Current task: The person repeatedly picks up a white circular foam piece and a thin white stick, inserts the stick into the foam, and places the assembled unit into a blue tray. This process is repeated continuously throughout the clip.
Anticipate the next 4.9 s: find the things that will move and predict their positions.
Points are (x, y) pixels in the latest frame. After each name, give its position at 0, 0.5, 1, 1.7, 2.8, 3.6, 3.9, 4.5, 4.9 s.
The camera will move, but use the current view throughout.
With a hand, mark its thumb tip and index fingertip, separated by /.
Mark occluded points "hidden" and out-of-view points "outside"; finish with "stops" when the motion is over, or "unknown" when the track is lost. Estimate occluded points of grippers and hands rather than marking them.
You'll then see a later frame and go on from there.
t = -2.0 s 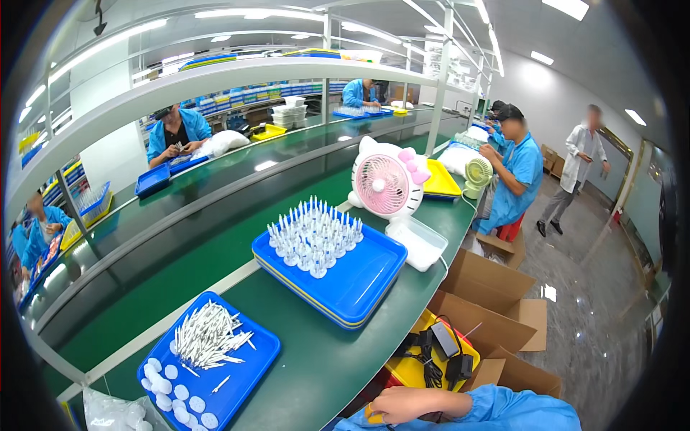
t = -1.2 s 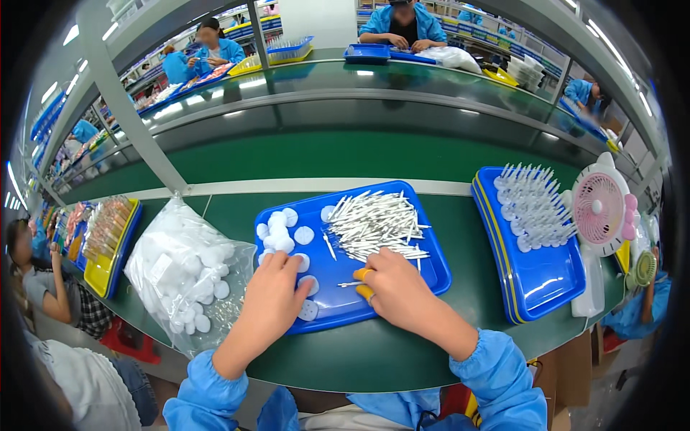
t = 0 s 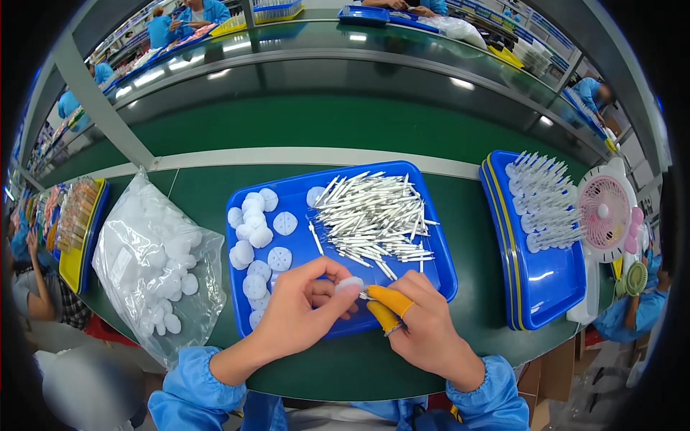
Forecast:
white round foam disc: (349, 286) (348, 287) (349, 294) (337, 278) (348, 287) (337, 276) (344, 285) (349, 289) (349, 295)
thin white stick: (365, 295) (368, 294) (361, 299) (358, 300) hidden (358, 300) (362, 312) hidden hidden
thin white stick: hidden hidden hidden (392, 273) (362, 293) (362, 299) (367, 307) hidden hidden
thin white stick: hidden hidden hidden hidden hidden (405, 282) (367, 287) (362, 293) (356, 298)
left hand: (354, 290)/(351, 284) (348, 295)/(349, 279) (346, 303)/(347, 290) (338, 287)/(339, 276) (346, 296)/(344, 288) (336, 283)/(337, 274) (343, 295)/(344, 283) (347, 299)/(343, 287) (349, 307)/(347, 292)
right hand: (386, 320)/(372, 295) (391, 318)/(375, 292) (382, 328)/(379, 317) (410, 289)/(408, 273) (384, 324)/(371, 298) (413, 290)/(407, 280) (392, 327)/(378, 300) (385, 325)/(371, 298) (372, 327)/(373, 319)

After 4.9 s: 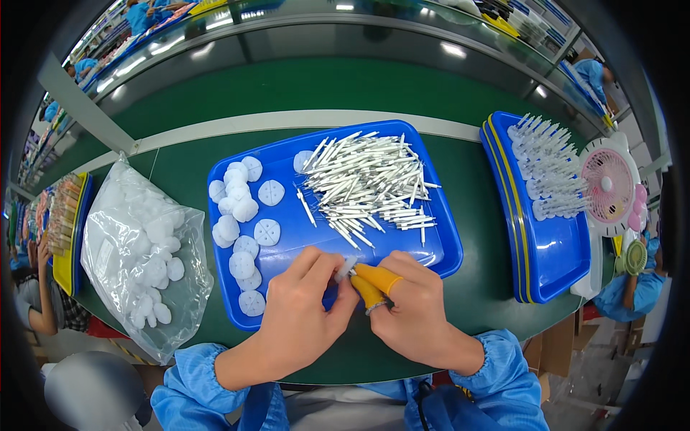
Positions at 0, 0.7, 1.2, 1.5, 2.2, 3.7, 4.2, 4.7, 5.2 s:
white round foam disc: (345, 269) (341, 259) (343, 259) (343, 263) (348, 256) (353, 272) (353, 269) (356, 273) (358, 279)
thin white stick: (354, 273) (366, 281) (367, 278) hidden hidden hidden hidden hidden hidden
thin white stick: hidden (374, 260) (363, 260) (353, 268) hidden hidden hidden hidden hidden
left hand: (346, 283)/(343, 266) (339, 269)/(334, 253) (340, 271)/(338, 258) (341, 275)/(337, 263) (330, 269)/(325, 247) (357, 294)/(349, 244) (355, 291)/(347, 240) (354, 296)/(354, 243) (358, 302)/(359, 248)
right hand: (373, 304)/(373, 296) (400, 285)/(387, 258) (392, 295)/(371, 265) (377, 301)/(363, 278) (368, 287)/(353, 257) (398, 305)/(374, 272) (400, 303)/(377, 272) (394, 307)/(366, 276) (392, 305)/(358, 274)

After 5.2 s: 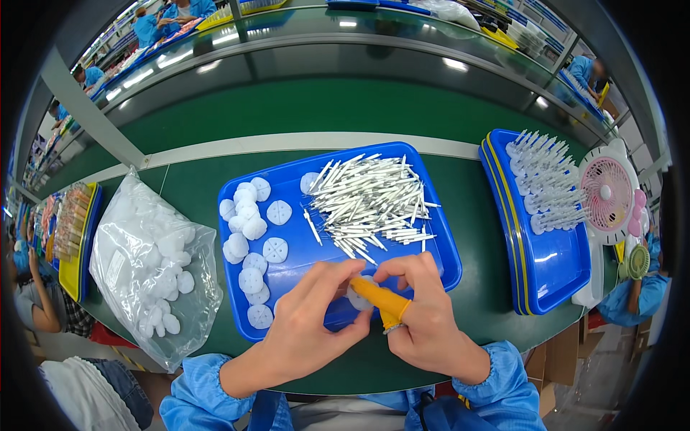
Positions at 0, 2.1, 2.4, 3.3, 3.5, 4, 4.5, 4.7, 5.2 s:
white round foam disc: (361, 293) (359, 285) (392, 293) (574, 233) stops
white round foam disc: hidden hidden hidden (271, 216) (270, 227) (306, 256) (326, 270) (340, 281) (342, 282)
thin white stick: hidden hidden hidden hidden hidden (404, 252) (410, 271) (366, 289) (358, 294)
left hand: (362, 315)/(363, 264) (362, 312)/(356, 256) (313, 259)/(309, 223) (269, 219)/(262, 216) (275, 230)/(271, 224) (307, 257)/(306, 244) (328, 274)/(326, 265) (341, 284)/(342, 274) (336, 290)/(338, 275)
right hand: (394, 318)/(362, 289) (403, 313)/(382, 289) (406, 306)/(409, 288) (584, 223)/(586, 218) (574, 236)/(581, 227) (425, 268)/(421, 259) (425, 282)/(417, 269) (390, 313)/(378, 287) (387, 314)/(363, 290)

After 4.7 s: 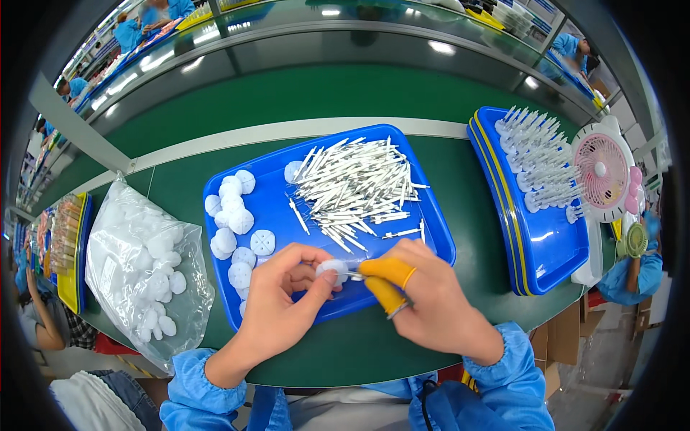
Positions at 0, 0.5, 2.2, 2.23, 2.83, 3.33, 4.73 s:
thin white stick: (358, 277) (350, 282) (348, 280) (348, 280) (348, 274) (344, 279) hidden
thin white stick: (402, 233) (402, 233) (402, 233) (402, 233) (402, 233) (402, 233) (347, 280)
left hand: (332, 274)/(332, 263) (327, 280)/(328, 265) (333, 279)/(335, 269) (333, 279)/(335, 270) (333, 282)/(329, 270) stops
right hand: (384, 300)/(370, 274) (382, 301)/(355, 278) (375, 311)/(364, 285) (374, 311)/(362, 284) (373, 303)/(359, 276) (363, 307)/(347, 283) (372, 311)/(355, 286)

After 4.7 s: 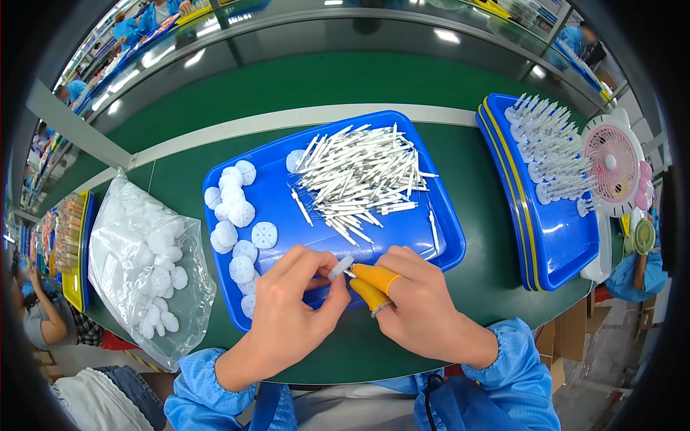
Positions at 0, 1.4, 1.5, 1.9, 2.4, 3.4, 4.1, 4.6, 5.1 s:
white round foam disc: (341, 267) (339, 265) (340, 262) (338, 263) (343, 271) (328, 256) (337, 261) stops
thin white stick: hidden (359, 293) (365, 286) (362, 287) (356, 290) (342, 294) hidden hidden hidden
thin white stick: (351, 274) (366, 291) (369, 281) (366, 276) (361, 280) (350, 287) hidden hidden hidden
thin white stick: (433, 231) (360, 271) (362, 265) (362, 265) (355, 278) (357, 281) hidden hidden hidden
thin white stick: hidden hidden hidden hidden hidden (358, 264) (349, 269) (345, 272) hidden
left hand: (340, 278)/(336, 266) (341, 277)/(341, 260) (343, 276)/(338, 259) (342, 274)/(332, 263) (344, 285)/(339, 272) (326, 267)/(319, 259) (336, 274)/(331, 263) (340, 284)/(334, 266) (347, 286)/(338, 239)
right hand: (378, 305)/(361, 279) (397, 294)/(367, 268) (399, 291)/(370, 264) (392, 296)/(370, 265) (382, 301)/(361, 277) (389, 295)/(365, 266) (379, 298)/(359, 271) (372, 293)/(348, 271) (392, 294)/(360, 265)

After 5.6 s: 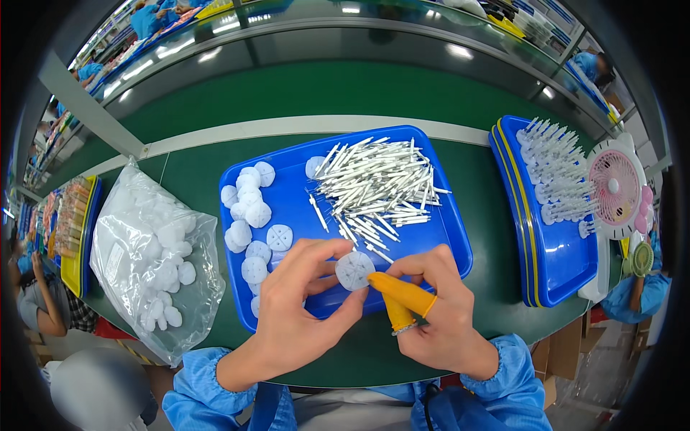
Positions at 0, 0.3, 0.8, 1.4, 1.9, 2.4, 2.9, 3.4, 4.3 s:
white round foam disc: (355, 270) (356, 271) (361, 278) (361, 278) (367, 286) (366, 282) (363, 278) (428, 248) (422, 247)
left hand: (360, 292)/(351, 245) (360, 293)/(350, 247) (364, 301)/(358, 251) (360, 302)/(356, 247) (366, 308)/(365, 255) (365, 308)/(360, 251) (364, 306)/(356, 250) (337, 265)/(328, 221) (413, 255)/(418, 242)
right hand: (401, 315)/(379, 281) (401, 323)/(375, 290) (406, 313)/(381, 277) (410, 310)/(380, 279) (404, 313)/(378, 288) (403, 321)/(378, 294) (412, 316)/(391, 290) (430, 261)/(436, 239) (445, 266)/(440, 255)

